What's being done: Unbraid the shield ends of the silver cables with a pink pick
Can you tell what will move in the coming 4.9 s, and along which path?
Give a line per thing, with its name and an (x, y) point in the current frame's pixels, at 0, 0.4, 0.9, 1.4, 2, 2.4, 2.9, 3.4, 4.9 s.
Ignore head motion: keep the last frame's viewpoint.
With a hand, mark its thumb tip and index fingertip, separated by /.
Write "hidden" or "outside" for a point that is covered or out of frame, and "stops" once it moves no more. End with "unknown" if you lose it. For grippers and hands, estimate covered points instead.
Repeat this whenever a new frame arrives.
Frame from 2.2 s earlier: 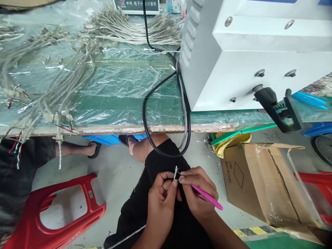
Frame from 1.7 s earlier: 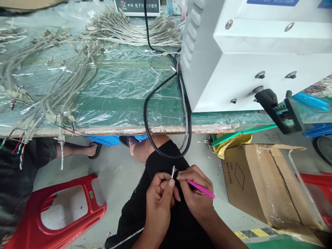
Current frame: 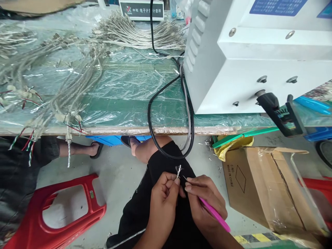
pink pick: (211, 209) (204, 205) (203, 204) (204, 211) (201, 203) (202, 204) (203, 202) (207, 201) (216, 176)
right hand: (190, 184)/(186, 190) (185, 183)/(180, 188) (184, 181)/(178, 185) (184, 183)/(179, 190) (184, 180)/(177, 184) (184, 181)/(176, 184) (188, 178)/(180, 180) (187, 183)/(184, 188) (200, 168)/(194, 168)

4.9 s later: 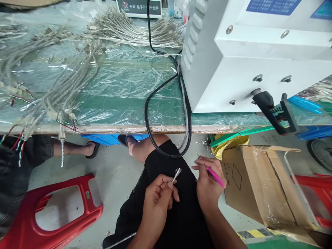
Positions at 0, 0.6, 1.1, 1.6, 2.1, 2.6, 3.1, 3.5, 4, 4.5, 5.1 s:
pink pick: (213, 174) (210, 188) (201, 194) (199, 194) (198, 191) (200, 181) (212, 176) (201, 195) (200, 196) (200, 193) (201, 186)
silver braided cable: (175, 177) (173, 170) (174, 171) (174, 171) (175, 171) (176, 173) (176, 176) (175, 171) stops
left hand: (174, 179)/(178, 185) (174, 173)/(178, 175) (175, 177)/(178, 172) (176, 177)/(178, 170) (176, 178)/(179, 170) (176, 178)/(180, 170) (173, 178)/(178, 175) (174, 177)/(178, 171) stops
right hand: (197, 166)/(192, 167) (189, 174)/(193, 176) (181, 178)/(183, 181) (180, 177)/(181, 179) (181, 175)/(181, 177) (184, 167)/(183, 169) (196, 162)/(197, 165) (182, 178)/(183, 181) (181, 179)/(181, 183) (182, 176)/(182, 180) (183, 171)/(184, 172)

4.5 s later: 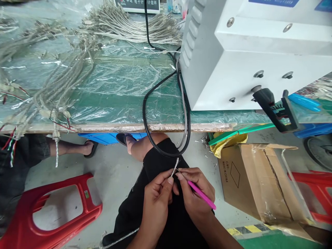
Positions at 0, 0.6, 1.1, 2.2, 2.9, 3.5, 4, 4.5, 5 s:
pink pick: (199, 192) (200, 184) (202, 193) (198, 199) (198, 192) (209, 198) (199, 203) (199, 201) (200, 198)
left hand: (175, 176)/(177, 169) (172, 173)/(178, 171) (168, 176)/(175, 177) (174, 179)/(177, 174) (173, 178)/(180, 176) (170, 175)/(177, 179) (173, 178)/(179, 179) stops
right hand: (181, 174)/(180, 178) (182, 170)/(183, 171) (183, 177)/(184, 180) (180, 179)/(179, 184) (182, 175)/(180, 178) (187, 175)/(189, 178) (180, 185)/(179, 189) (180, 183)/(180, 187) (182, 179)/(182, 182)

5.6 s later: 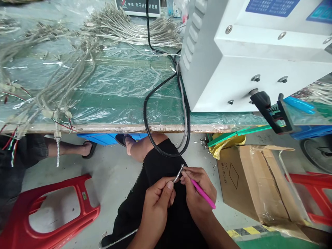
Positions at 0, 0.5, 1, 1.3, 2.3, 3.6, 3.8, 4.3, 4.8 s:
pink pick: (200, 190) (203, 203) (203, 200) (198, 197) (200, 206) (198, 212) (197, 209) (198, 192) (199, 210)
left hand: (175, 181)/(181, 183) (171, 180)/(179, 185) (173, 182)/(180, 184) (178, 186)/(182, 185) (175, 185)/(180, 182) (175, 185)/(178, 186) (175, 185)/(178, 187) (172, 184)/(176, 188) (173, 185)/(174, 190)
right hand: (187, 172)/(186, 174) (184, 186)/(184, 190) (184, 182)/(183, 185) (181, 181)/(180, 185) (181, 187)/(181, 192) (179, 187)/(179, 193) (180, 186)/(179, 191) (184, 176)/(182, 180) (179, 189)/(179, 194)

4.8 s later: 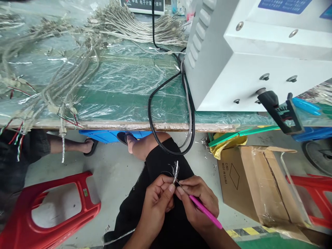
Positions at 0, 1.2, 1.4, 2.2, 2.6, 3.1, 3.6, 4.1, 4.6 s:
pink pick: (202, 208) (202, 205) (202, 205) (196, 176) (211, 190) (205, 204) (204, 201) (206, 202) (202, 197)
right hand: (182, 187)/(182, 193) (182, 185)/(182, 191) (182, 185)/(183, 191) (180, 167)/(181, 172) (188, 173)/(191, 179) (186, 186)/(187, 191) (185, 184)/(187, 190) (185, 184)/(187, 190) (184, 180)/(185, 187)

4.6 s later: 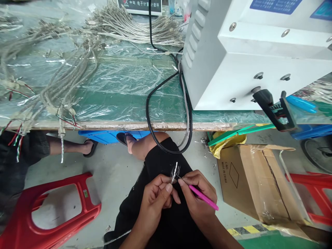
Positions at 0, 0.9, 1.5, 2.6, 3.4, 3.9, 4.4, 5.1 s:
pink pick: (200, 194) (204, 186) (198, 206) (204, 199) (200, 201) (207, 202) (202, 194) (214, 195)
silver braided cable: (173, 178) (176, 183) (169, 176) (179, 178) (174, 172) (173, 171) (177, 174) (179, 174)
left hand: (172, 183)/(174, 187) (171, 185)/(176, 190) (166, 177)/(173, 185) (179, 180)/(181, 181) (173, 172)/(175, 174) (170, 172)/(174, 173) (176, 176)/(179, 179) (182, 180)/(178, 180)
right hand: (182, 179)/(183, 185) (175, 181)/(178, 163) (176, 181)/(176, 175) (179, 178)/(181, 190) (179, 178)/(176, 187) (183, 183)/(181, 187) (182, 175)/(179, 178) (193, 170)/(190, 166)

